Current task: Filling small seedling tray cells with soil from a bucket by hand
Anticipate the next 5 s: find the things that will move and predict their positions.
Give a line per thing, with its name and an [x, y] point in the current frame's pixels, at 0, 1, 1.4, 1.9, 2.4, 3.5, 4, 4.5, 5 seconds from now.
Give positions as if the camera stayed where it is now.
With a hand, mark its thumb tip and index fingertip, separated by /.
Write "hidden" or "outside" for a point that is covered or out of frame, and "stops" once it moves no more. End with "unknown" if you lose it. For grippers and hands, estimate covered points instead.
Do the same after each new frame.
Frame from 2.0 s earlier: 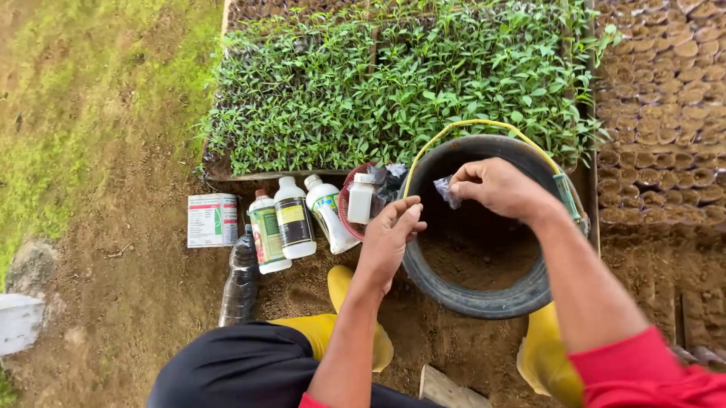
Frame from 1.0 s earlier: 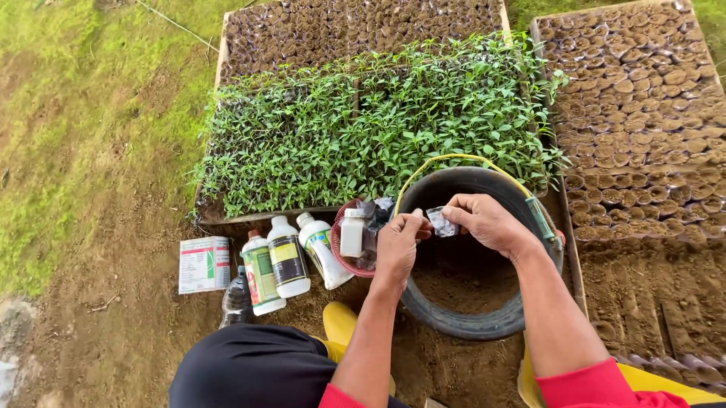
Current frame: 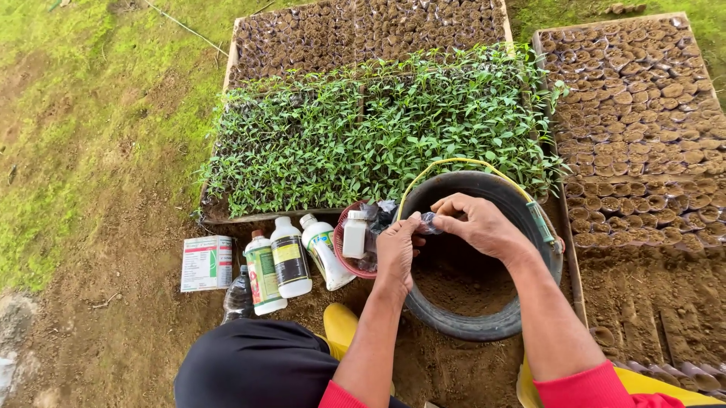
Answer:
small clear plastic seedling bag: [428, 223] [436, 207] [421, 173] [363, 176] [406, 188] [464, 244] [452, 237] [459, 240] [457, 242]
left hand: [420, 214]/[422, 225] [402, 200]/[430, 202] [426, 200]/[418, 175] [364, 241]/[359, 188] [411, 233]/[404, 197] [459, 271]/[463, 247] [462, 267]/[462, 245] [463, 268]/[473, 238] [454, 260]/[459, 243]
right hand: [434, 221]/[435, 221] [450, 192]/[441, 202] [426, 265]/[420, 255] [456, 267]/[465, 281] [427, 277]/[451, 280] [516, 179]/[504, 195] [485, 175]/[473, 195] [477, 191]/[459, 206] [481, 240]/[458, 237]

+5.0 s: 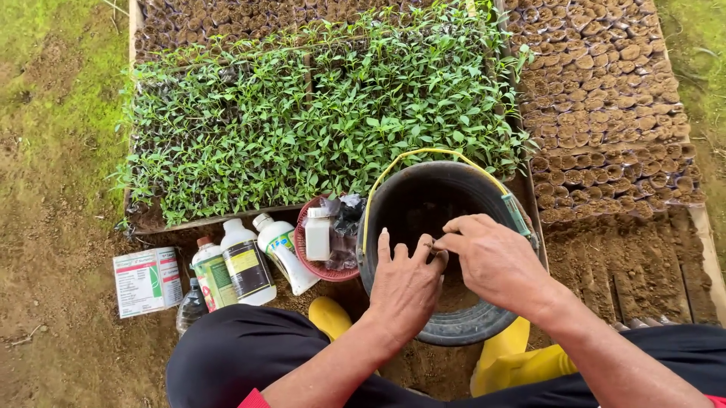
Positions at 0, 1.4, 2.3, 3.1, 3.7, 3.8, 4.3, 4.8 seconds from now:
small clear plastic seedling bag: [437, 252] [420, 242] [390, 225] [387, 229] [398, 234] [408, 240] [440, 243] [445, 242]
left hand: [435, 271]/[439, 252] [392, 215]/[424, 227] [361, 197]/[402, 220] [365, 194]/[404, 226] [380, 203]/[412, 231] [391, 206]/[422, 238] [424, 210]/[448, 237] [432, 206]/[450, 234]
right hand: [463, 249]/[438, 245] [415, 257]/[405, 226] [437, 225]/[429, 210] [404, 289]/[412, 286] [443, 212]/[448, 240] [464, 193]/[466, 224] [480, 159]/[477, 205] [487, 170]/[484, 223]

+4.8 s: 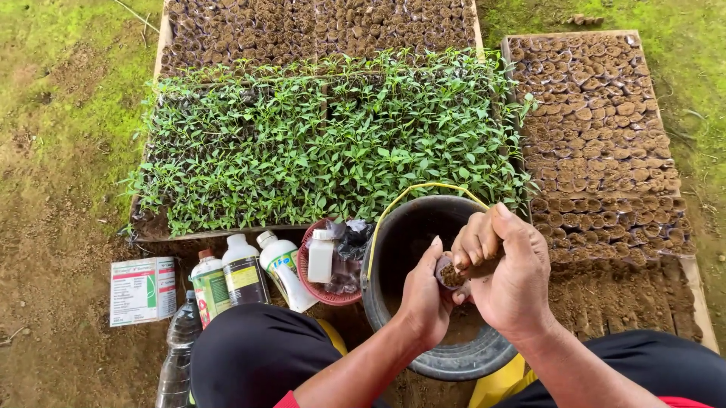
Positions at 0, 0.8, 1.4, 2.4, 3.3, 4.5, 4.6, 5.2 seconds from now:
small clear plastic seedling bag: [450, 273] [428, 261] [421, 256] [408, 250] [418, 259] outside outside [681, 368]
left hand: [439, 237]/[456, 266] [412, 227]/[440, 249] [405, 224]/[422, 239] [394, 220]/[426, 213] [391, 221]/[437, 213] [379, 222]/[397, 225] [372, 221]/[392, 226] [389, 219]/[402, 229]
right hand: [499, 209]/[494, 258] [466, 266]/[436, 262] [436, 285]/[416, 260] [423, 289]/[411, 246] [438, 256]/[428, 235] outside outside [682, 364]/[674, 362]

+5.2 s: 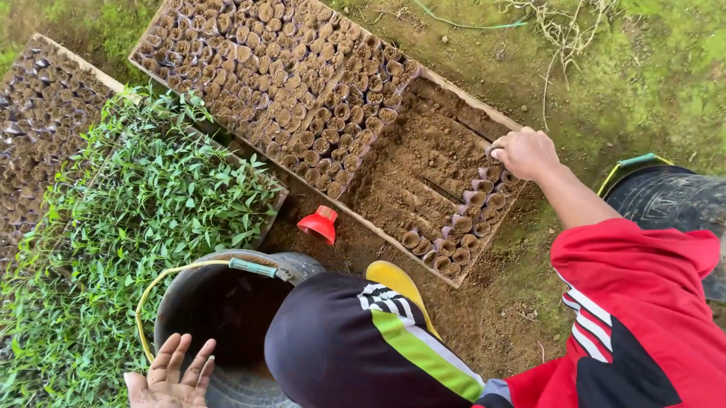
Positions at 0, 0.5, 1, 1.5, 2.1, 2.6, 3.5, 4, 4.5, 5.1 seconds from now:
small clear plastic seedling bag: hidden hidden hidden hidden hidden [189, 327] [161, 346] [160, 350] [160, 352] [154, 360]
left hand: [126, 371]/[177, 337] [121, 382]/[174, 347] [150, 382]/[164, 354] [188, 385]/outside [174, 381]/[157, 354] [144, 384]/[151, 362] [130, 368]/[156, 356] [151, 361]/[162, 356] [155, 360]/[164, 356] [140, 365]/[153, 365]
right hand: [491, 151]/[491, 152] [491, 165]/[492, 159] [494, 147]/[489, 140] [225, 246]/[254, 236] [234, 306]/[223, 295] [181, 324]/[196, 317] [170, 334]/[181, 333] [163, 341]/[177, 338] [153, 344]/[164, 346] [155, 346]/[160, 338]

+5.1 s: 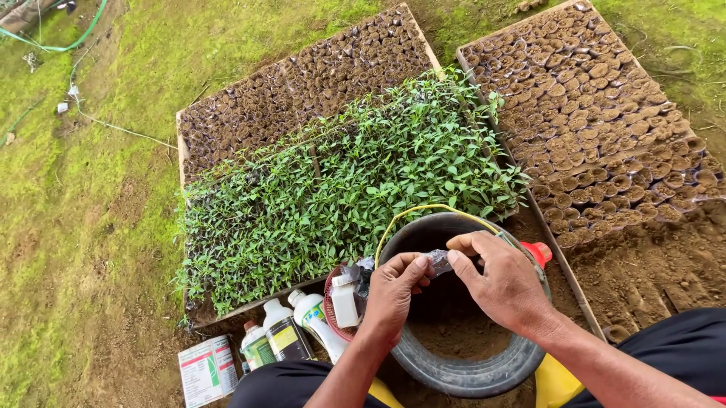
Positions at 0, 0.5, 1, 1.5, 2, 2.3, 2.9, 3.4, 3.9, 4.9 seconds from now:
small clear plastic seedling bag: [438, 263] [442, 261] [434, 264] [445, 258] [452, 261] [456, 255] [455, 255] [454, 256] [451, 255] [412, 244]
left hand: [425, 259]/[432, 266] [430, 262]/[434, 265] [422, 256]/[433, 264] [432, 264]/[437, 260] [451, 291]/[455, 265] [462, 302]/[466, 268] [460, 300]/[459, 262] [449, 291]/[456, 261] [445, 289]/[455, 268] [417, 278]/[422, 253]
right hand: [455, 255]/[450, 251] [460, 254]/[457, 253] [448, 262]/[444, 258] [457, 242]/[459, 265] [462, 245]/[455, 259] [466, 241]/[460, 256] [463, 240]/[460, 258] [465, 239]/[460, 255] [465, 239]/[463, 257] [407, 299]/[400, 272]

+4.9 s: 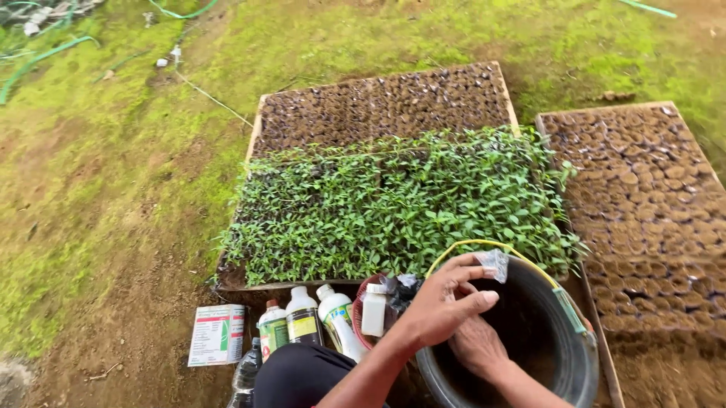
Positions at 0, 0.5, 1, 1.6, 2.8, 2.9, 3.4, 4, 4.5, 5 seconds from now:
small clear plastic seedling bag: [492, 265] [492, 265] [523, 252] [533, 257] [472, 289] [477, 306] [489, 333] stops
left hand: [492, 298]/[497, 278] [492, 294]/[495, 274] [519, 283]/[521, 262] [521, 291]/[527, 259] [481, 338]/[481, 298] [483, 354]/[485, 316] [499, 382]/[496, 347] [500, 376]/[497, 343] [502, 375]/[500, 341] [501, 367]/[494, 340]
right hand: [442, 325]/[440, 297] [458, 329]/[451, 303] [455, 346]/[453, 342] [445, 371]/[458, 376] [526, 283]/[513, 294] [532, 280]/[521, 292] [537, 276]/[528, 305] [529, 278]/[521, 312] [527, 283]/[518, 312] [535, 282]/[506, 307]

